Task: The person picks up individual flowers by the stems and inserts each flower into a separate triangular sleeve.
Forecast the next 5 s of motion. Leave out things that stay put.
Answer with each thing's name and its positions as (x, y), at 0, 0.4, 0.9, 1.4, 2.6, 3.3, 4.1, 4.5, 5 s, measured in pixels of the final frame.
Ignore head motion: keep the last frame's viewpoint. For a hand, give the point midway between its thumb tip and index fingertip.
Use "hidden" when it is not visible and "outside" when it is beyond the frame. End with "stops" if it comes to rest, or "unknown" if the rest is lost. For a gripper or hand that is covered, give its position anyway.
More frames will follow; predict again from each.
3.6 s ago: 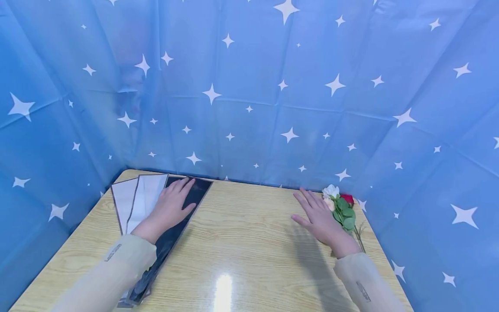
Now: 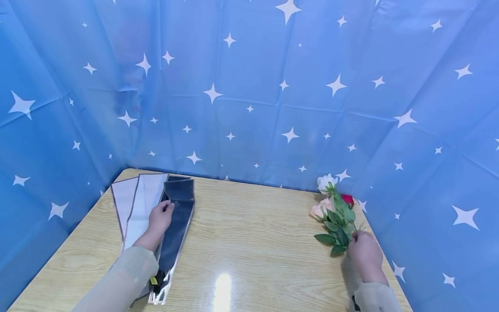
white rose: (341, 208) (339, 199) (332, 193) (323, 188) (323, 184) (329, 162) (328, 140) (347, 131) (358, 124)
black triangular flower sleeve: (175, 230) (176, 232) (182, 225) (188, 213) (195, 204) (199, 206) (219, 217) (228, 226) (223, 227)
left hand: (176, 203) (181, 198) (182, 192) (186, 173) (198, 176) (202, 179) (222, 191) (229, 195) (232, 198)
right hand: (361, 239) (356, 231) (346, 223) (339, 219) (334, 216) (328, 200) (314, 183) (313, 172) (315, 156)

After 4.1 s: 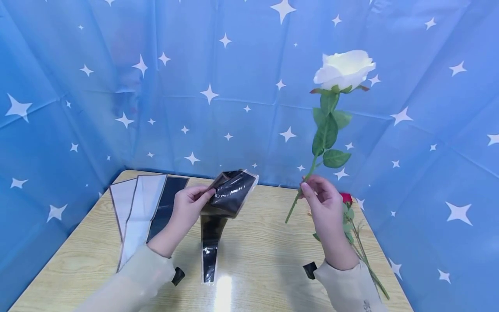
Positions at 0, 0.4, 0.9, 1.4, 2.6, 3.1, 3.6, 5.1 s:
white rose: (324, 139) (341, 130) (351, 123) (338, 120) (303, 131) (295, 136) (286, 138) (290, 144)
black triangular flower sleeve: (216, 217) (225, 225) (220, 227) (221, 228) (223, 226) (223, 227) (223, 228) (225, 232)
left hand: (220, 190) (226, 195) (229, 198) (231, 200) (234, 200) (236, 202) (238, 204) (239, 205)
right hand: (310, 182) (309, 171) (310, 154) (296, 150) (274, 164) (269, 172) (264, 174) (273, 164)

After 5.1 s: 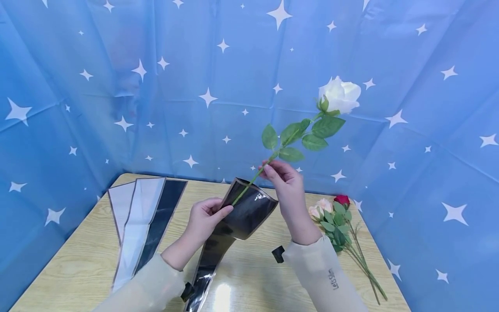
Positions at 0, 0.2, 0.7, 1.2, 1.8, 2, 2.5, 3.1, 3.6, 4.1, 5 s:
white rose: (287, 146) (289, 146) (277, 151) (281, 154) (283, 154) (280, 156) (270, 161) (267, 163) (257, 172) (257, 172) (260, 177)
left hand: (237, 207) (236, 205) (238, 205) (236, 202) (235, 202) (235, 200) (233, 194) stops
right hand: (270, 166) (270, 166) (259, 174) (270, 166) (274, 165) (273, 166) (269, 165) (270, 165) (262, 171) (266, 170) (291, 159)

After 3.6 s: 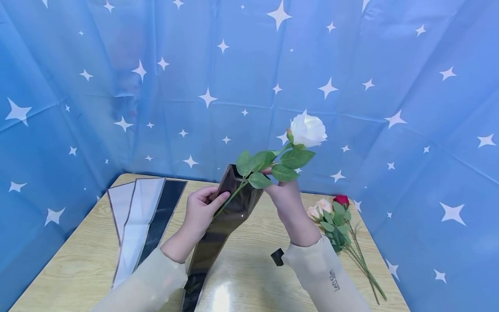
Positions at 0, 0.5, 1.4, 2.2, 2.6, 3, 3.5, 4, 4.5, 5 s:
white rose: (257, 172) (256, 172) (260, 177) (255, 182) (246, 191) (245, 192) (241, 198) (241, 197) (238, 201) (238, 202)
right hand: (262, 171) (266, 170) (291, 159) (284, 156) (273, 170) (275, 169) (269, 174) (271, 171) (266, 178) (271, 178)

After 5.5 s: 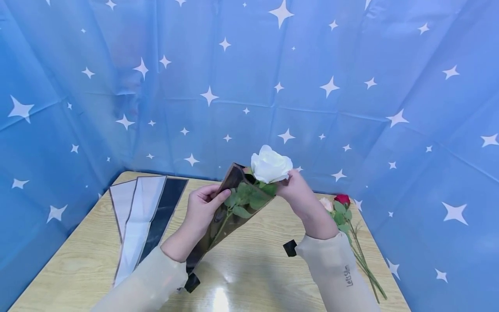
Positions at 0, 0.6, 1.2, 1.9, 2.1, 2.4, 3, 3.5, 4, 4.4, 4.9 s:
white rose: (237, 202) (235, 200) (231, 205) (228, 210) (227, 209) (225, 212) stops
left hand: (235, 190) (232, 188) (232, 188) (234, 190) (233, 189) (232, 188) (231, 188) (231, 185) (231, 182) (232, 178) (232, 176)
right hand: (276, 179) (287, 160) (269, 165) (261, 168) (264, 168) (258, 174) (254, 180) (253, 180) (249, 181) (249, 181) (244, 181)

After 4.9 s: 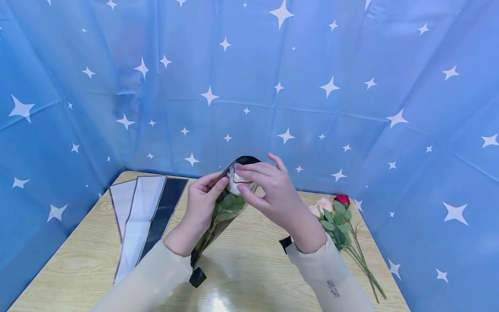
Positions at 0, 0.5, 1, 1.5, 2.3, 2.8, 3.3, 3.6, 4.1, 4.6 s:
white rose: (223, 212) (221, 205) (231, 206) (237, 206) (235, 206) (241, 201) (249, 195) (248, 198) (233, 190) (235, 208)
black triangular flower sleeve: (220, 217) (218, 212) (230, 213) (237, 211) (235, 211) (241, 207) (246, 203) (247, 206) (235, 205) (237, 229)
left hand: (232, 176) (219, 167) (220, 165) (222, 169) (222, 162) (222, 164) (243, 214) (246, 217) (236, 207) (239, 218)
right hand: (244, 181) (262, 172) (256, 176) (260, 174) (265, 169) (272, 164) (289, 158) (286, 159) (252, 202) (250, 230)

